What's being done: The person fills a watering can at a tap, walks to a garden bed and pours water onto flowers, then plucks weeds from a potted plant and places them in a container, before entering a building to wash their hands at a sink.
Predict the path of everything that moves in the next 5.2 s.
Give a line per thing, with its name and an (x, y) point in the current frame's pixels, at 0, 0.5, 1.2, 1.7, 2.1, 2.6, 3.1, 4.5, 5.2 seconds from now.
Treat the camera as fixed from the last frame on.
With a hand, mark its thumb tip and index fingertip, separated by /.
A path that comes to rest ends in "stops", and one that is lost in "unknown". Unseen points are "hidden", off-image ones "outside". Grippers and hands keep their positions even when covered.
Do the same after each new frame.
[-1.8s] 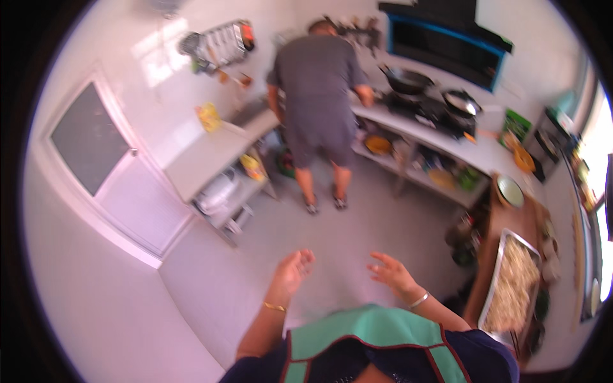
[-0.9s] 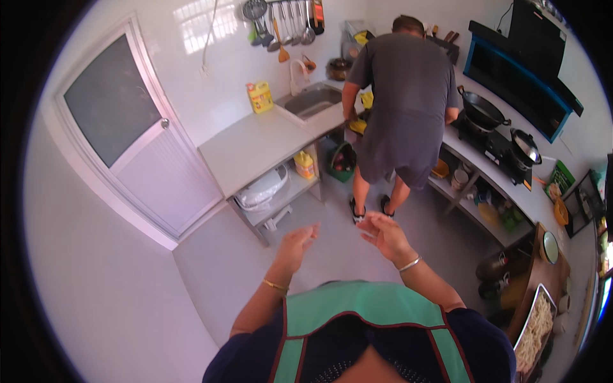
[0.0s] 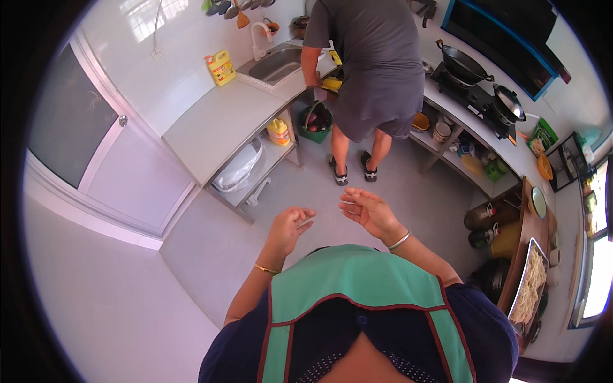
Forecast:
left hand: (297, 210)/(302, 217) (313, 197)/(316, 195) (271, 104)/(275, 105) (252, 74)/(258, 74) (256, 57)/(259, 58) (256, 56)/(257, 58) (275, 61)/(279, 61) (274, 56)/(274, 56) (272, 62)/(273, 63)
right hand: (358, 194)/(348, 192) (380, 177)/(372, 176) (308, 96)/(303, 99) (272, 63)/(268, 66) (273, 56)/(270, 58) (282, 59)/(280, 62) (280, 65)/(279, 67) (275, 58)/(272, 60) (270, 58)/(269, 57)

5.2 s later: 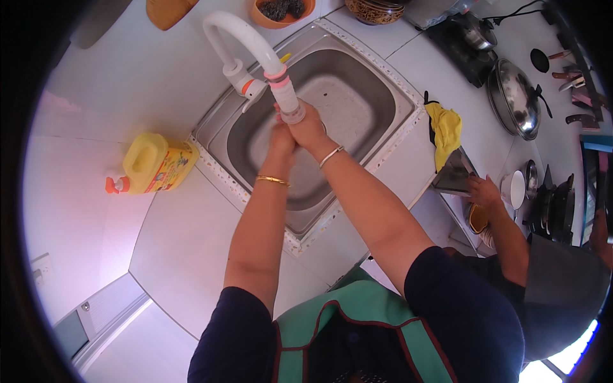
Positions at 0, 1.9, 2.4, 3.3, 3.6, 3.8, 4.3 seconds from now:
left hand: (287, 115)/(290, 111) (272, 246)/(281, 218) (243, 321)/(228, 278) outside outside outside outside
right hand: (283, 110)/(279, 104) (269, 344)/(252, 325) (300, 376)/(293, 378) outside outside outside outside

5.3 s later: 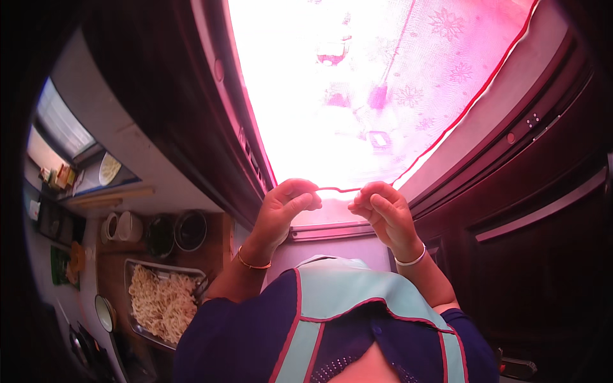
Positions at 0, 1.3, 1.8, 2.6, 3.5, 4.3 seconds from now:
pink mesh door curtain with red trim: (369, 86) (332, 12) (292, 12) hidden hidden hidden
left hand: (307, 194)/(314, 186) (278, 45)/(279, 43) unknown
right hand: (373, 193)/(363, 188) (295, 29)/(290, 28) (256, 29)/(252, 29) (198, 64)/(195, 67) (153, 69)/(152, 72) (130, 75)/(128, 78)

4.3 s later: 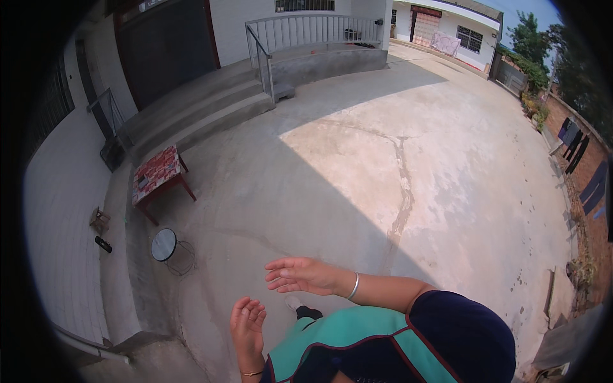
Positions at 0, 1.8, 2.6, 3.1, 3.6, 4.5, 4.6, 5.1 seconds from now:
left hand: (246, 308)/(249, 298) (201, 92)/(204, 92) (188, 78)/(190, 78) (186, 64)/(187, 65) (190, 47)/(192, 47) (168, 46)/(169, 47) stops
right hand: (284, 270)/(269, 268) (220, 82)/(220, 84) (195, 72)/(194, 73) (194, 60)/(194, 61) (198, 42)/(198, 43) (183, 34)/(181, 36) stops

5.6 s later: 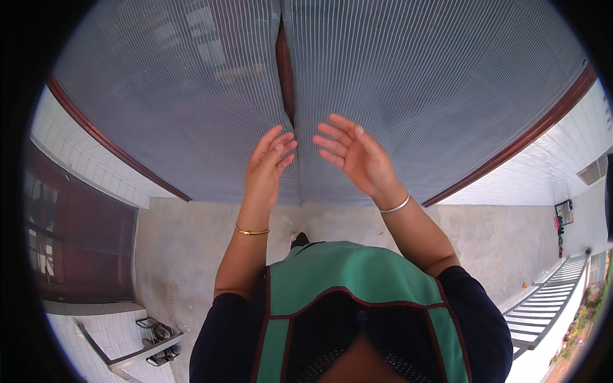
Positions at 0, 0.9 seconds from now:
gray striped door curtain panel: (417, 96) (492, 84)
left hand: (280, 143)/(282, 128) (378, 45)/(388, 44)
right hand: (361, 127)/(334, 119) (426, 50)/(423, 45)

